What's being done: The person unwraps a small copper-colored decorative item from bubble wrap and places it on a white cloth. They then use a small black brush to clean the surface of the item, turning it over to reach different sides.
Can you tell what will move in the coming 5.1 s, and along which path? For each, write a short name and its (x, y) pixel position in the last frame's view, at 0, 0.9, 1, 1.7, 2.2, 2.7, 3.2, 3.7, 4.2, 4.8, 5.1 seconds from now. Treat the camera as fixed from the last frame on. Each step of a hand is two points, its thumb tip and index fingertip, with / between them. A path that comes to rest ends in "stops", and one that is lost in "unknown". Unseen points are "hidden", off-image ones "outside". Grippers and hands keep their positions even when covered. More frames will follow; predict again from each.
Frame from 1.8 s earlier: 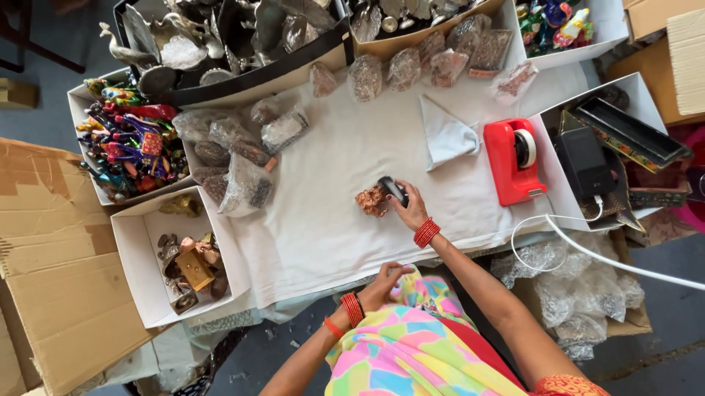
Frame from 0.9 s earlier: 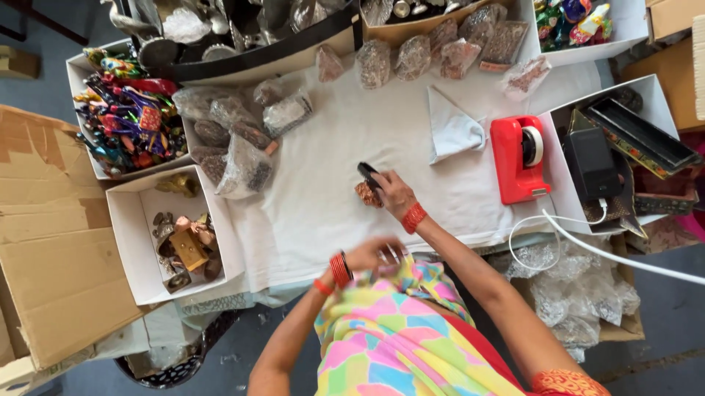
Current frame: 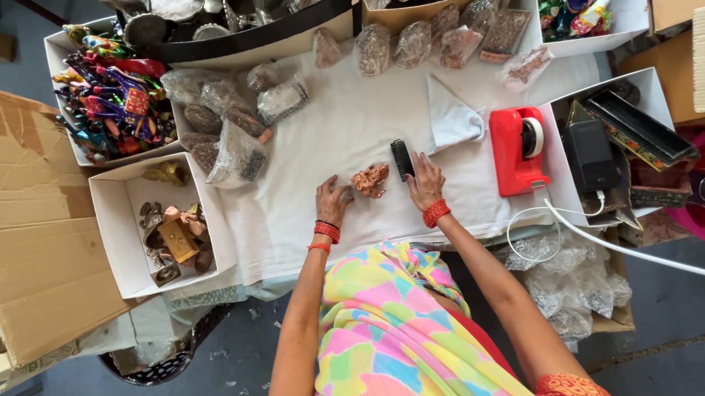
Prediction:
small copper figurine: (370, 180) (366, 168) (366, 160) (374, 167) (374, 167) (371, 161) (358, 159) (371, 151) (369, 148) (352, 163) (370, 153)
small black brush: (402, 160) (401, 152) (401, 152) (398, 169) (396, 168) (398, 166) (358, 142) (352, 159) (349, 148) (343, 141) (354, 162)
left hand: (352, 200)/(348, 185) (345, 201)/(345, 190) (348, 202)/(347, 196) (285, 260)/(281, 258) (264, 347)/(256, 349) (373, 183)/(350, 139) (363, 170)/(352, 149) (360, 166)/(354, 148) (357, 168)/(348, 157) (357, 170)/(356, 162) (357, 169)/(356, 161)
right hand: (409, 176)/(414, 151) (369, 191)/(359, 155) (367, 182)/(361, 146) (401, 170)/(411, 147) (390, 171)/(410, 144) (400, 172)/(405, 152) (371, 152)/(362, 135) (370, 178)/(361, 162) (369, 163)/(358, 142) (357, 158)/(351, 141) (376, 185)/(364, 168)

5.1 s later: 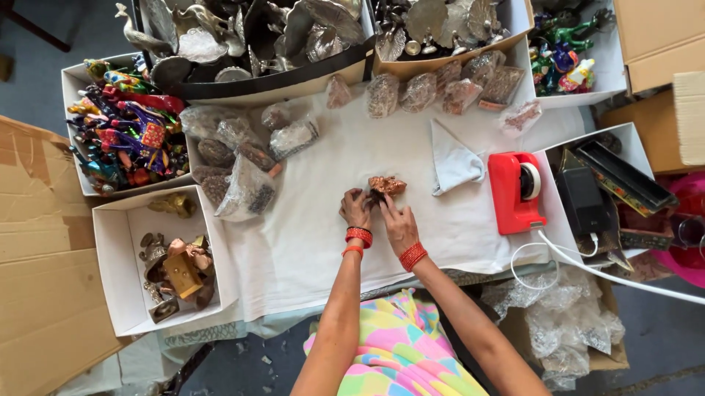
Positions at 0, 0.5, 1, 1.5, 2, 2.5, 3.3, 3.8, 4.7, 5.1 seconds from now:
small copper figurine: (384, 187) (385, 185) (370, 187) (371, 188) (370, 188) (374, 187) (378, 188) (375, 188) (377, 190) (382, 190)
small black brush: (377, 196) (374, 184) (371, 172) (369, 169) (367, 166) (373, 167) (391, 187) (383, 180) (382, 170) (395, 193)
left hand: (371, 202)/(370, 194) (371, 201)/(369, 193) (370, 200)/(367, 193) (370, 201)/(368, 195) (370, 200)/(369, 195) (371, 200)/(369, 194) (383, 202)/(366, 173) (378, 201)/(368, 180) stops
right hand: (393, 217)/(382, 201) (387, 198)/(380, 181) (383, 189)/(376, 169) (381, 183)/(373, 166) (374, 180)/(370, 165) (385, 180)/(375, 163) (397, 204)/(395, 185) (395, 194)/(387, 173) (393, 186)/(388, 165) (409, 212)/(401, 192)

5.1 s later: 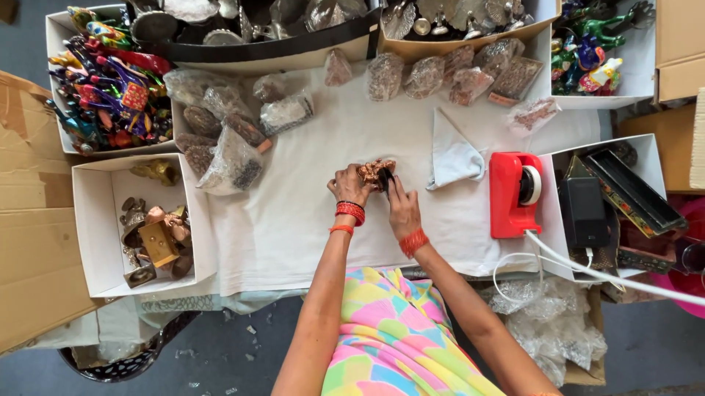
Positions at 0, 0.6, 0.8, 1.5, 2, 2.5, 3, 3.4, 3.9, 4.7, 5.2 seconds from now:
small copper figurine: (373, 174) (372, 173) (367, 172) (367, 173) (371, 172) (373, 174) (374, 173) (376, 174) (375, 174) (370, 193) (374, 194)
small black brush: (386, 179) (383, 177) (375, 152) (373, 150) (376, 146) (389, 154) (391, 158) (395, 174) (391, 165) (389, 200) (397, 211)
left hand: (369, 186)/(360, 168) (371, 186)/(359, 167) (369, 185)/(358, 166) (367, 186)/(357, 169) (371, 185)/(358, 167) (373, 187)/(357, 170) (374, 189)/(357, 173) (375, 188)/(358, 173) (371, 189)/(357, 172) (365, 204)/(363, 183) (357, 201)/(360, 183)
right hand: (399, 201)/(392, 178) (398, 200)/(392, 172) (383, 172)/(383, 145) (384, 168)/(380, 144) (394, 163)/(384, 141) (401, 174)/(397, 148) (396, 172)/(399, 150) (398, 188)/(403, 168) (397, 179)/(400, 157) (398, 215)/(394, 193) (405, 221)/(402, 201)

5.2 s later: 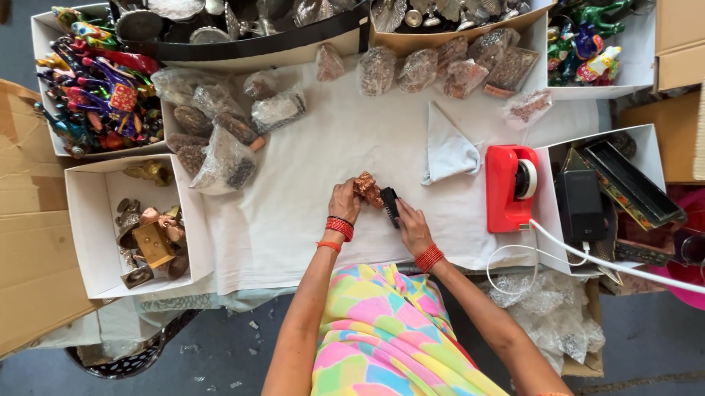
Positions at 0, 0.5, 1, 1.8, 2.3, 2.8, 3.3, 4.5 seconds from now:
small black brush: (391, 206) (383, 187) (367, 164) (389, 202) (374, 179) (357, 168) (376, 184) (390, 206)
right hand: (400, 216)/(396, 196) (396, 202)/(388, 183) (383, 175)/(372, 156) (397, 210)/(392, 190) (388, 188)/(378, 168) (376, 174)/(363, 156) (392, 196)/(380, 176) (400, 215)/(397, 198)

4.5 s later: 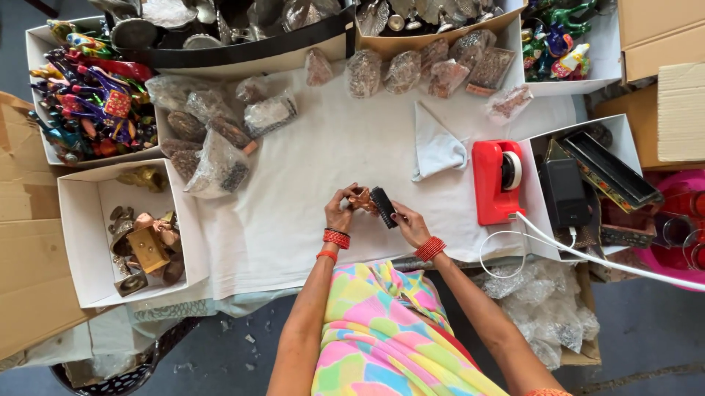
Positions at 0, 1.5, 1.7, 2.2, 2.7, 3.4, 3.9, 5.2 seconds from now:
small copper figurine: (362, 200) (357, 187) (357, 187) (352, 188) (356, 187) (363, 193) (360, 197) (370, 189)
small black brush: (384, 207) (359, 170) (368, 188) (358, 174) (357, 170) (363, 193) (360, 184) (376, 189)
left hand: (356, 201)/(354, 191) (363, 191)/(362, 187) (357, 187)/(357, 186) (353, 188)/(355, 184) (357, 195)/(359, 188) (370, 214)/(363, 199) stops
right hand: (394, 214)/(390, 199) (369, 173)/(365, 163) (376, 197)/(375, 184) (367, 185)/(365, 169) (367, 175)/(364, 169) (378, 208)/(368, 188) (369, 192)/(362, 175) (386, 210)/(377, 190)

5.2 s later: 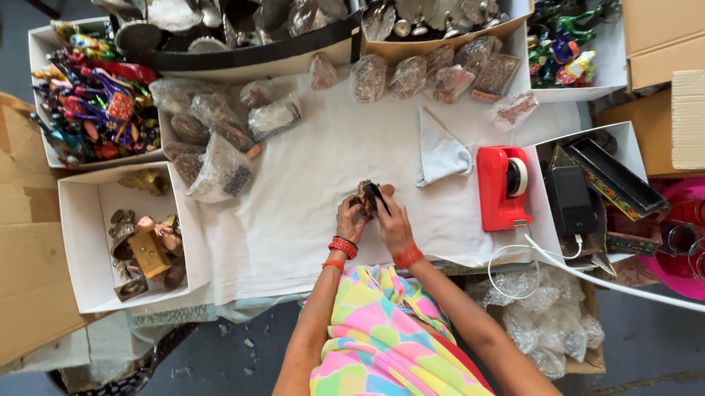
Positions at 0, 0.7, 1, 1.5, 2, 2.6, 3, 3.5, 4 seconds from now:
small black brush: (374, 197) (383, 213) (376, 171) (387, 194) (380, 211) (377, 209) (361, 177) (358, 179) (366, 189)
right hand: (385, 218)/(376, 197) (394, 229)/(387, 212) (390, 186)/(381, 167) (398, 212)/(393, 195) (392, 228)/(383, 211) (391, 225)/(384, 205) (373, 187)/(366, 169) (371, 190)/(364, 170) (390, 206)/(376, 184)

